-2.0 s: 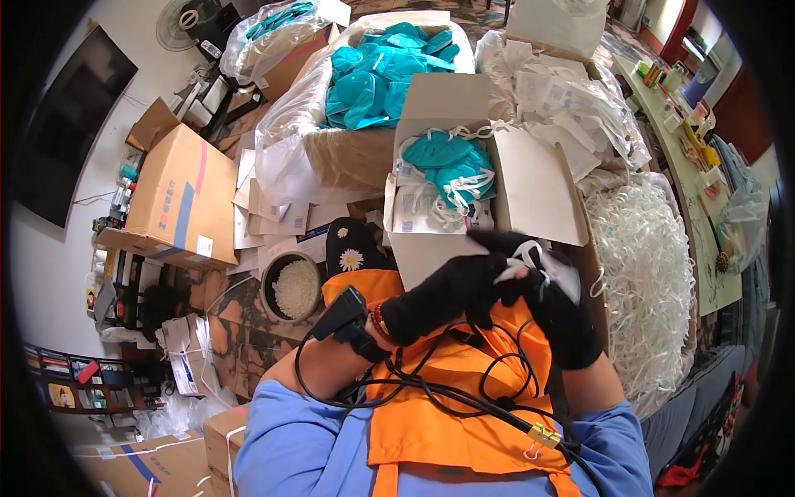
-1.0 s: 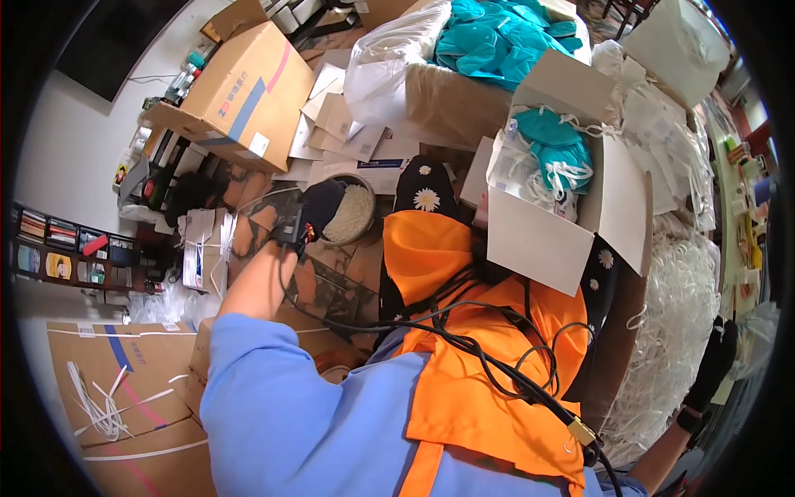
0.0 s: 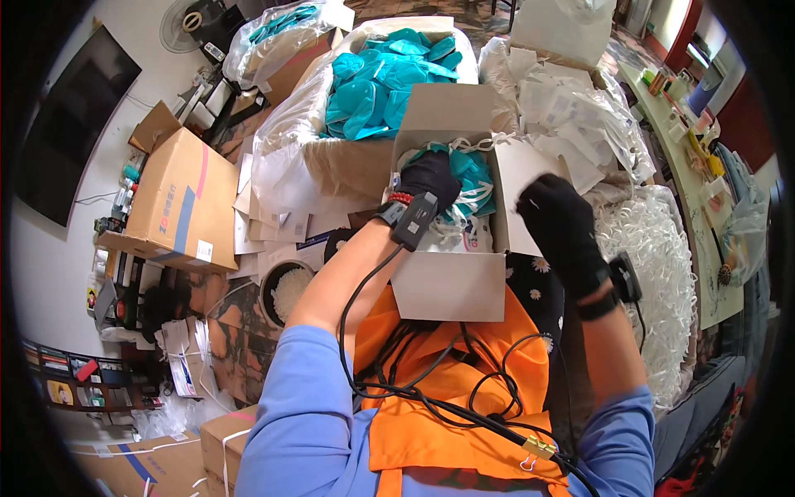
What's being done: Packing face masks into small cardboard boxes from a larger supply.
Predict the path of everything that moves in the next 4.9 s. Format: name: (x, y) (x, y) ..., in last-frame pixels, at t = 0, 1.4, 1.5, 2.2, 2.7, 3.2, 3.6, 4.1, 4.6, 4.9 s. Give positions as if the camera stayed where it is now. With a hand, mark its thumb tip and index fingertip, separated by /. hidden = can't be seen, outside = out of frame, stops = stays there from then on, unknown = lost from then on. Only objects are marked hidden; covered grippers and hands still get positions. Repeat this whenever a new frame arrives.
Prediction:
stack of teal face masks: (462, 176) (461, 173) (462, 173) (456, 176) (512, 261) (480, 183) (462, 186) (457, 192) (458, 227) (434, 185)
bunch of white elastic straps: hidden (457, 231) (458, 231) (477, 224) (576, 182) (484, 309) (486, 266) (489, 282) (515, 244) (492, 266)
left hand: (452, 179)/(444, 163) (427, 142)/(445, 150) (422, 138)/(448, 148) (454, 187)/(456, 198) (484, 246)/(489, 255) (482, 223)/(512, 222) (480, 204)/(479, 206) (458, 210)/(461, 217) (479, 249)/(475, 248) (430, 204)/(439, 222)
right hand: (526, 204)/(532, 202) (499, 159)/(503, 155) (503, 159)/(507, 157) (490, 200)/(487, 220) (584, 172)/(582, 159) (515, 186)/(490, 175) (499, 171)/(493, 175) (506, 229)/(488, 223) (517, 216)/(513, 188) (495, 203)/(483, 226)

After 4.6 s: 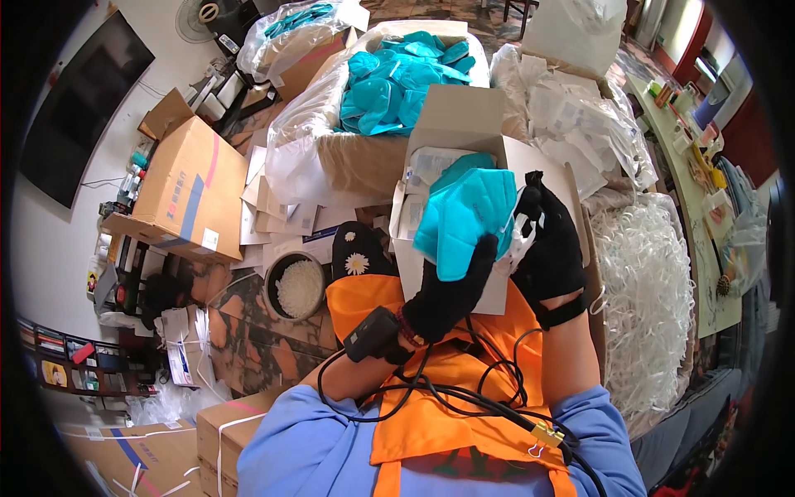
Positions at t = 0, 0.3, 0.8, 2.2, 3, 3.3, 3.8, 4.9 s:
stack of teal face masks: (468, 219) (450, 176) (476, 194) (448, 180) (385, 105) stops
bunch of white elastic straps: (522, 239) (499, 257) (497, 295) (601, 224) (524, 242) (526, 240) (532, 234) (523, 234)
left hand: (488, 241)/(484, 240) (444, 194)/(451, 212) (486, 223)/(484, 218) (462, 221)/(464, 197) (469, 133)/(496, 138) (499, 223)/(521, 232) (523, 263)/(529, 255) (477, 249)/(477, 255)
right hand: (524, 211)/(522, 185) (505, 196)/(493, 217) (491, 240)/(482, 244) (619, 214)/(611, 204) (534, 204)/(514, 212) (565, 176)/(537, 179) (570, 169)/(542, 171) (583, 184)/(557, 182)

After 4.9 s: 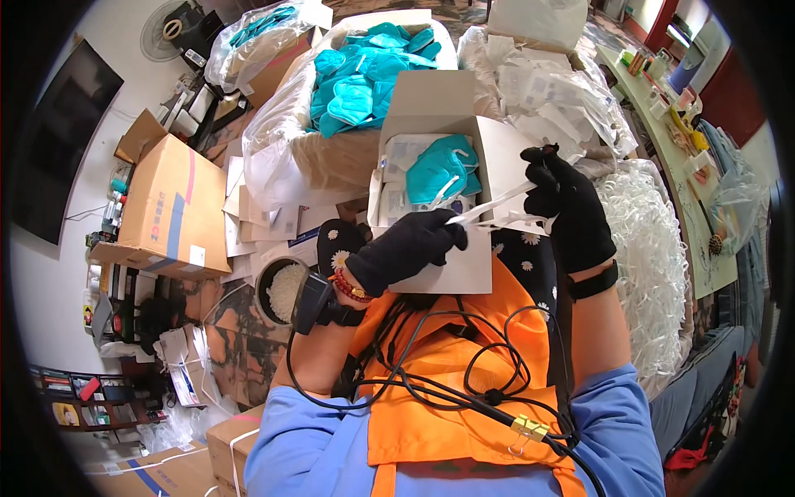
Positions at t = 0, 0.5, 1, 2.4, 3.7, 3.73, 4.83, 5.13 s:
bunch of white elastic straps: (503, 212) (482, 216) (493, 229) (477, 300) (487, 282) (486, 282) (477, 272) (480, 268)
left hand: (458, 233)/(459, 238) (457, 208)/(473, 215) (514, 237)/(522, 248) (481, 292)/(485, 283) (469, 283)/(471, 270) (467, 283)/(468, 271) (480, 269)/(480, 261) (477, 265)/(479, 255)
right hand: (558, 155)/(531, 156) (563, 144)/(530, 150) (504, 170)/(482, 188) (496, 276)/(491, 267) (469, 296)/(461, 286) (470, 297)/(464, 291) (482, 277)/(477, 273) (480, 275)/(473, 270)

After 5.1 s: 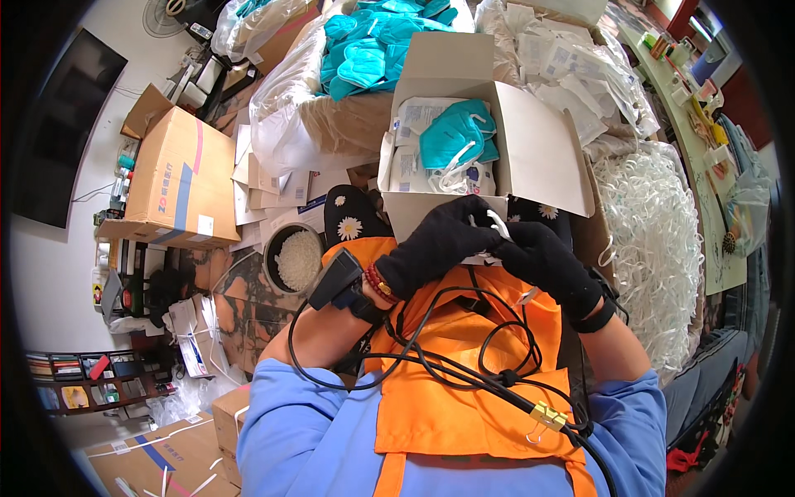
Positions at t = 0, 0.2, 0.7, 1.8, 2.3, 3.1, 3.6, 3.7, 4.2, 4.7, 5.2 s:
bunch of white elastic straps: (496, 240) (496, 233) (499, 238) (509, 240) (549, 236) (508, 230) (501, 257) (503, 258) (504, 245) (512, 248) (513, 248)
left hand: (493, 236)/(495, 225) (480, 218)/(483, 211) (486, 216)/(489, 211) (497, 228)/(504, 215) (345, 132)/(348, 115) (489, 215)/(491, 207) (502, 247)/(511, 237) (502, 246)/(508, 240) (507, 237)/(512, 229) (488, 212)/(491, 197) (510, 251)/(503, 243)
right hand: (496, 246)/(488, 241) (502, 244)/(492, 243) (505, 245)/(497, 251) (518, 250)/(506, 252) (552, 243)/(543, 242) (521, 232)/(515, 217) (518, 265)/(504, 241) (518, 266)/(505, 245) (521, 228)/(507, 219) (507, 264)/(504, 276) (510, 266)/(510, 270)

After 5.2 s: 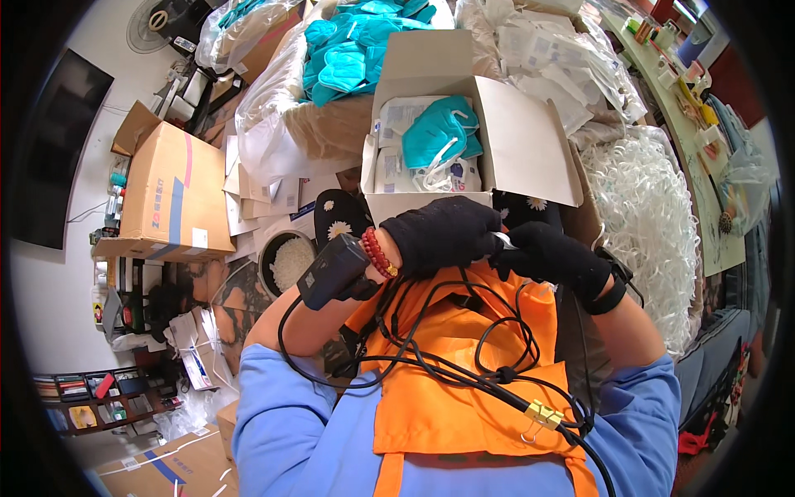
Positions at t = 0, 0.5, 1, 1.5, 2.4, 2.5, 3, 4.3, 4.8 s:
bunch of white elastic straps: (502, 242) (503, 249) (539, 270) (550, 365) (573, 250) (563, 256) (559, 247) (530, 236) (531, 233)
left hand: (498, 245)/(491, 238) (492, 257)/(484, 263) (512, 302)/(525, 299) (475, 370)/(473, 357) (537, 222)/(555, 226) (548, 238)/(567, 238) (540, 249)/(550, 254) (531, 236)/(535, 218) (526, 227)/(538, 224)
right hand: (499, 260)/(500, 265) (512, 262)/(513, 261) (556, 268)/(515, 268) (591, 380)/(561, 374) (610, 191)/(580, 191) (607, 199)/(569, 202) (591, 192)/(557, 188) (558, 196)/(525, 201) (561, 193)/(517, 197)

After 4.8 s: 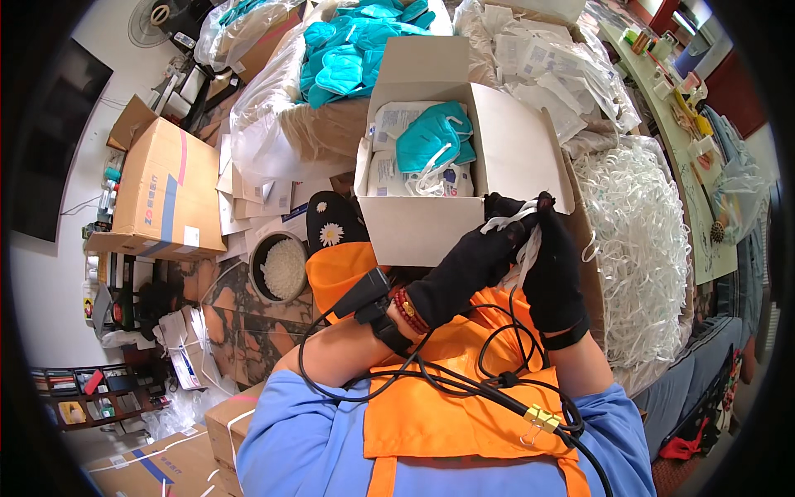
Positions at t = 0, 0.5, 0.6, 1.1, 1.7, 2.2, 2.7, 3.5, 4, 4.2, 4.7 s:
bunch of white elastic straps: (522, 239) (527, 251) (534, 260) (647, 209) hidden hidden hidden hidden hidden hidden hidden
stack of teal face masks: (434, 139) (434, 139) (434, 139) (434, 139) (434, 139) (434, 139) (434, 139) (443, 165) (438, 146) (434, 130) (436, 124)
left hand: (517, 233)/(529, 230) (509, 257)/(514, 243) (509, 261)/(507, 263) (402, 183)/(420, 191) (355, 30)/(346, 39) (276, 234)/(272, 230) (297, 198)/(289, 189) (422, 145)/(416, 133) (428, 117)/(426, 105) (423, 92)/(430, 79) (441, 136)/(444, 126)
right hand: (552, 200)/(508, 204) (562, 196)/(536, 216) (564, 193)/(546, 220) (652, 224)/(645, 221) (683, 253)/(685, 251) (554, 164)/(552, 155) (436, 137)/(443, 95) (452, 170)/(441, 125) (472, 148)/(469, 129) (472, 119)/(472, 114) (481, 101)/(478, 106)

